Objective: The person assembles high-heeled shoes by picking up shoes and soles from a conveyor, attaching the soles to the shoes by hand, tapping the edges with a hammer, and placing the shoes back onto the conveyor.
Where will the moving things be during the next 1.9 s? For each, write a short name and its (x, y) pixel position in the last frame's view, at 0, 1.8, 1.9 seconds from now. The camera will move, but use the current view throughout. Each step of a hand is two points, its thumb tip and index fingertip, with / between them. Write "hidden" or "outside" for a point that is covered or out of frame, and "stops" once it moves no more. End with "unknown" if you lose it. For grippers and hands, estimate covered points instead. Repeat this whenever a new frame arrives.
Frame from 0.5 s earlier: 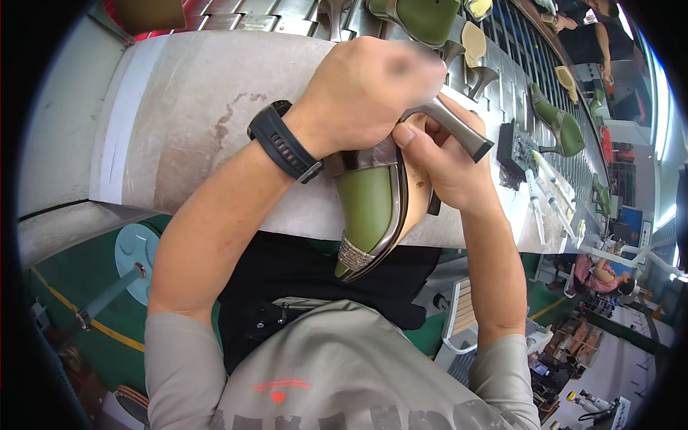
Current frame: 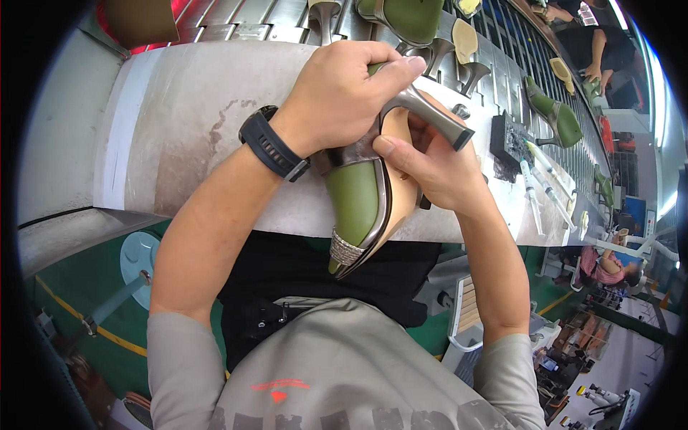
green high-heeled shoe with metallic trim and heel: (365, 159) (328, 143) (328, 144)
left hand: (412, 69)/(399, 73) (319, 202)/(313, 136) (318, 202)/(314, 137)
right hand: (372, 140)/(382, 107) (344, 179)/(334, 111) (342, 179)/(333, 111)

